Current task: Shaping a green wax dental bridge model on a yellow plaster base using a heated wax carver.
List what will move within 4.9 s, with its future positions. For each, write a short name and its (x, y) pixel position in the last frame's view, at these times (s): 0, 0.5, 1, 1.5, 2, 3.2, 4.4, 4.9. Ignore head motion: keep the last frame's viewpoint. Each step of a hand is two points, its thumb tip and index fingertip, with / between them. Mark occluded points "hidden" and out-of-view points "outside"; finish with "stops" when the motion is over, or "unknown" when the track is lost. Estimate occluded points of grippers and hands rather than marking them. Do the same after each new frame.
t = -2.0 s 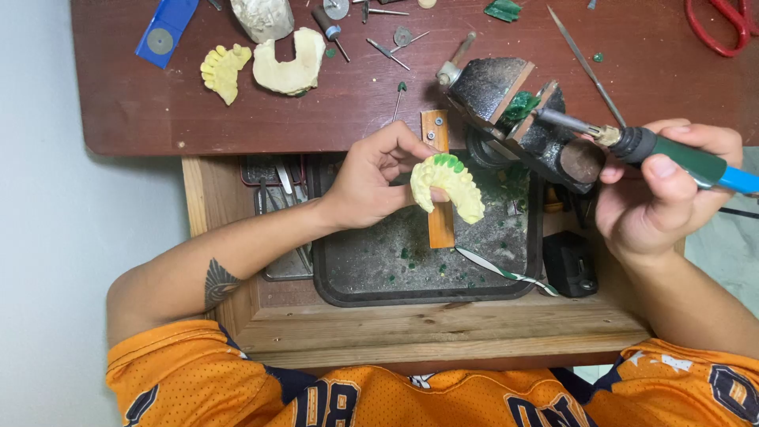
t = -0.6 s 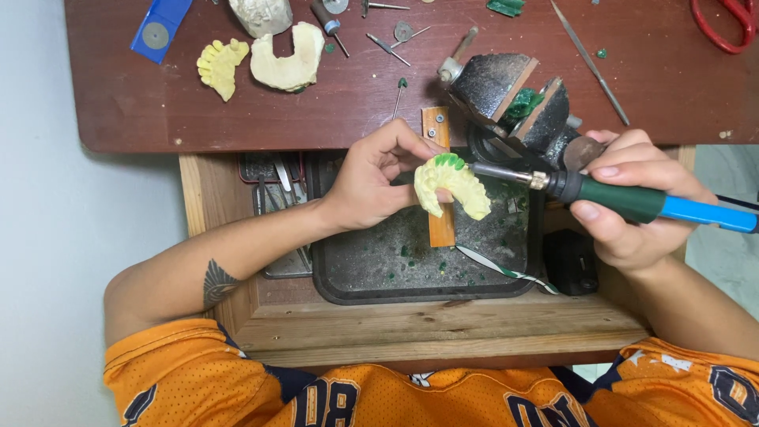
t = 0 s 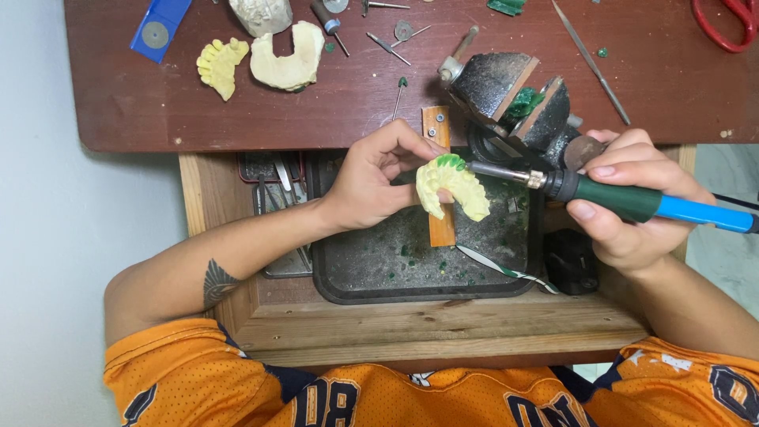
green and blue heated wax carver: (601, 195) (600, 194) (601, 194) (601, 194) (602, 195) (674, 152) (668, 151) (646, 178)
left hand: (439, 200)/(428, 159) (439, 200)/(428, 159) (438, 200)/(427, 158) (438, 201)/(427, 159) (438, 200)/(429, 159) (439, 195)/(432, 146) stops
right hand: (572, 205)/(600, 176) (569, 206)/(597, 177) (573, 205)/(602, 178) (573, 206)/(599, 178) (573, 208)/(600, 179) (678, 164)/(704, 137) (674, 162)/(700, 136) (632, 186)/(665, 155)

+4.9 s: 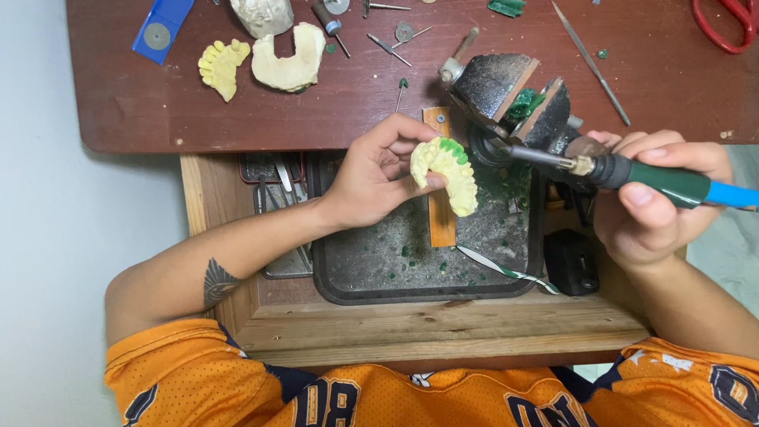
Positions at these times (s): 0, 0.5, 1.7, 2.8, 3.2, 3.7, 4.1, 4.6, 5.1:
green and blue heated wax carver: (643, 178) (610, 192) (605, 190) (604, 189) (618, 188) (676, 158) (665, 151) (664, 152) (660, 166)
right hand: (629, 186)/(661, 155) (581, 202)/(611, 174) (576, 202)/(603, 174) (575, 201)/(604, 174) (591, 197)/(627, 167) (685, 170)/(703, 142) (670, 161)/(692, 135) (670, 162)/(690, 136) (658, 174)/(683, 145)

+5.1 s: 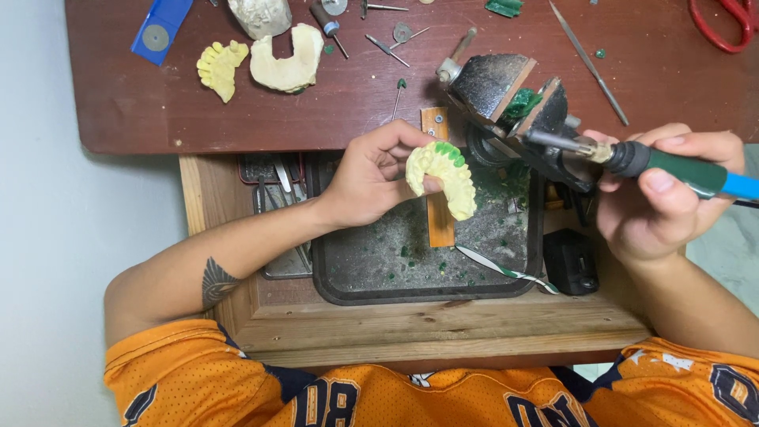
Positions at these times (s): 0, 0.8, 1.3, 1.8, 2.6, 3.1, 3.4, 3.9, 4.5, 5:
green and blue heated wax carver: (657, 165) (610, 190) (607, 192) (607, 192) (608, 191) (607, 189) (610, 188) (606, 191) (607, 190) (631, 180)
right hand: (655, 173)/(679, 144) (582, 199)/(613, 171) (580, 201)/(610, 173) (579, 201)/(608, 173) (582, 202)/(608, 174) (580, 199)/(608, 172) (581, 198)/(611, 169) (581, 200)/(609, 173) (580, 200)/(609, 172) (612, 194)/(647, 157)

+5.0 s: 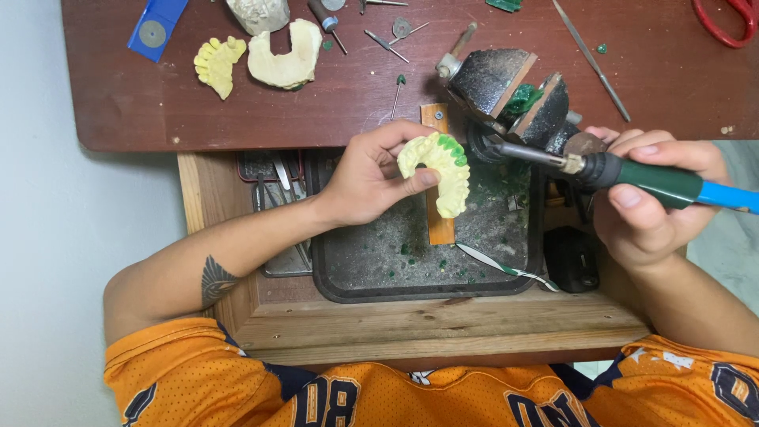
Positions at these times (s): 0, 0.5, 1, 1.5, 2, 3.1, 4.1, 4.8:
green and blue heated wax carver: (636, 178) (676, 149) (670, 146) (671, 146) (636, 184) (616, 190) stops
right hand: (616, 192)/(652, 155) (681, 159)/(699, 133) (670, 158)/(697, 128) (671, 159)/(696, 130) (616, 196)/(647, 166) (589, 199)/(615, 171) stops

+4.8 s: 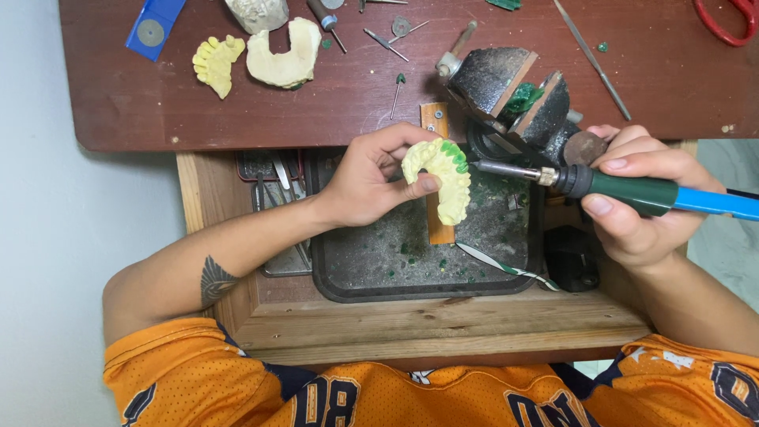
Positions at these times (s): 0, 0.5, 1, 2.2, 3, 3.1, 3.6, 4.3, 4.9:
yellow plaster dental model with green wax: (446, 168) (445, 168) (444, 168) (447, 175) (451, 182) stops
green and blue heated wax carver: (615, 190) (616, 189) (617, 189) (676, 152) (671, 144) (670, 142) (672, 143) (618, 192) (606, 195)
left hand: (433, 189)/(441, 146) (432, 189)/(440, 146) (432, 188)/(441, 147) (437, 192)/(444, 153) (439, 199)/(438, 158) (438, 202)/(437, 159) (437, 203)/(436, 161) stops
right hand: (587, 200)/(613, 171) (587, 198)/(613, 168) (588, 199)/(614, 168) (678, 167)/(698, 136) (674, 157)/(696, 130) (670, 155)/(695, 127) (675, 155)/(698, 126) (593, 201)/(624, 172) (578, 205)/(607, 177)

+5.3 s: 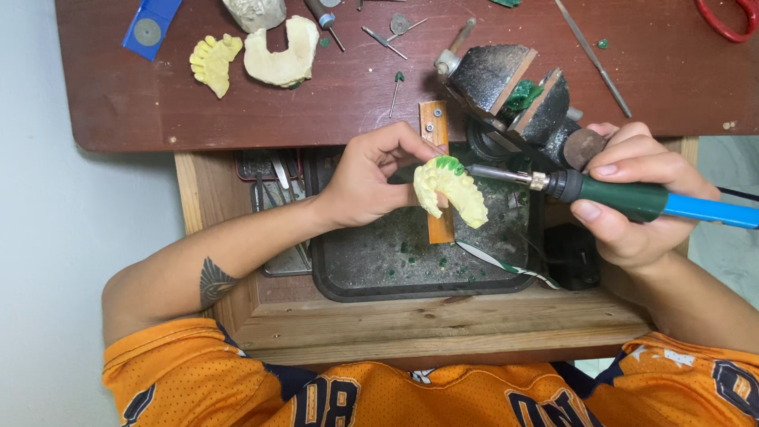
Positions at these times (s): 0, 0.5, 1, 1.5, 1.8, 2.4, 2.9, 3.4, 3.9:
green and blue heated wax carver: (606, 195) (607, 195) (609, 195) (609, 195) (611, 194) (610, 192) (610, 193) (611, 193) (659, 171)
right hand: (578, 206)/(607, 176) (579, 206)/(608, 176) (581, 206)/(609, 175) (582, 204)/(610, 176) (583, 204)/(612, 176) (582, 203)/(611, 175) (582, 202)/(611, 175) (584, 204)/(613, 173) (645, 182)/(677, 147)

